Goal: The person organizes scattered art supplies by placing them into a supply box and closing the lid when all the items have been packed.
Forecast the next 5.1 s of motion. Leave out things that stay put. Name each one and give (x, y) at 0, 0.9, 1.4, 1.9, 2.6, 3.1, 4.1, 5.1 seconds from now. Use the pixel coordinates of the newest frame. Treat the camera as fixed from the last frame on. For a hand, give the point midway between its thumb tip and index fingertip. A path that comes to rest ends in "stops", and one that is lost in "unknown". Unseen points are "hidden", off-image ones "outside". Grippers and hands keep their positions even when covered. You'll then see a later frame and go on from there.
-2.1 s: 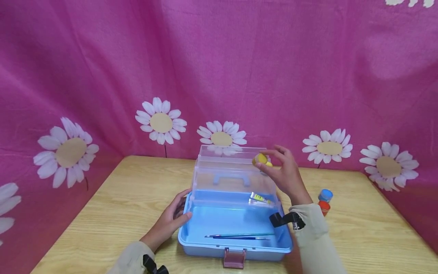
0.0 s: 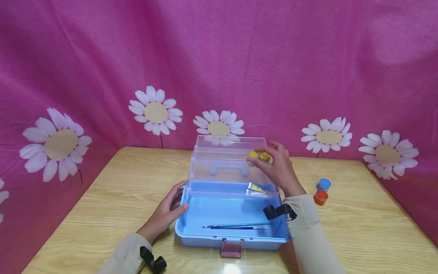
right hand: (254, 154) (276, 151) (290, 151) (306, 154) (321, 161) (323, 171) (322, 180) (322, 182)

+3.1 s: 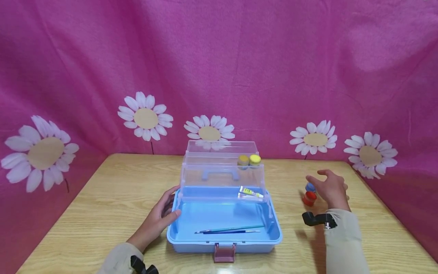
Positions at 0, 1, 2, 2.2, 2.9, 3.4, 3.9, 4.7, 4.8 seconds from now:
blue paint jar: (311, 187) (312, 185) (311, 186) (311, 186) (311, 184) (308, 179) (304, 166) (294, 156) (292, 155)
right hand: (311, 172) (311, 181) (311, 183) (311, 183) (309, 179) (307, 175) (303, 162) (293, 151) (291, 150)

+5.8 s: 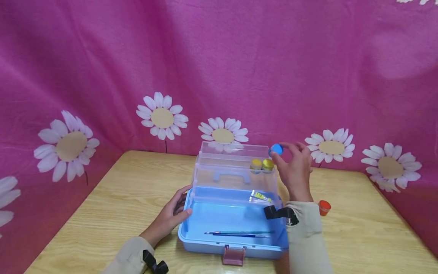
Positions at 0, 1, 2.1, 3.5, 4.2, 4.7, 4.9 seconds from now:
blue paint jar: (276, 151) (254, 154) (246, 160) (244, 162) stops
right hand: (276, 148) (255, 151) (246, 157) (245, 159) (248, 157) (256, 154) (265, 156)

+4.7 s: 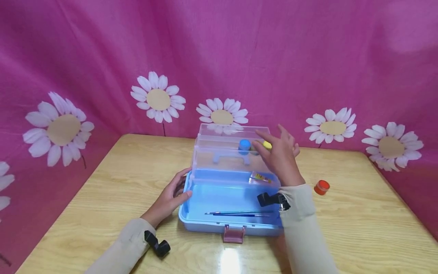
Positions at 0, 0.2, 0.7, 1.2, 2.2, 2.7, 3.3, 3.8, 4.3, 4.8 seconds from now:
right hand: (256, 138) (265, 139) (290, 141) (308, 151) (321, 173) (322, 177) (323, 182) stops

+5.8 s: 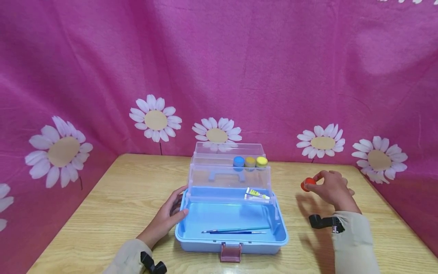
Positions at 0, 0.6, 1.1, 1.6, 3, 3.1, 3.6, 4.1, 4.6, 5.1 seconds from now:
red paint jar: (308, 184) (301, 176) (296, 169) (293, 164) (257, 146) (253, 145) (240, 145) (232, 153) (227, 157) (228, 161)
right hand: (309, 183) (302, 174) (297, 168) (294, 162) (256, 145) (253, 145) (240, 146) (232, 152) (228, 157) (228, 160)

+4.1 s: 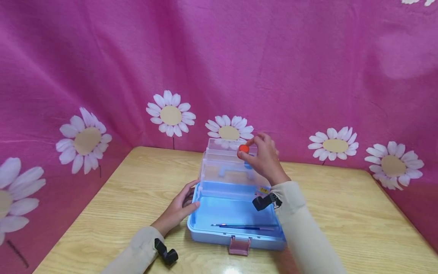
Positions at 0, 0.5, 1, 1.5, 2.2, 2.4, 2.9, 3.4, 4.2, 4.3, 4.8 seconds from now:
red paint jar: (244, 151) (239, 155) (240, 158) stops
left hand: (203, 187) (204, 187) (203, 187) (204, 187) (204, 187) (203, 187) (204, 187) (204, 186) (198, 175) (196, 172) (190, 162)
right hand: (244, 150) (240, 155) (240, 158) (240, 159) (241, 160) (240, 158) (250, 159) (267, 160) (287, 165) (288, 165) (300, 168)

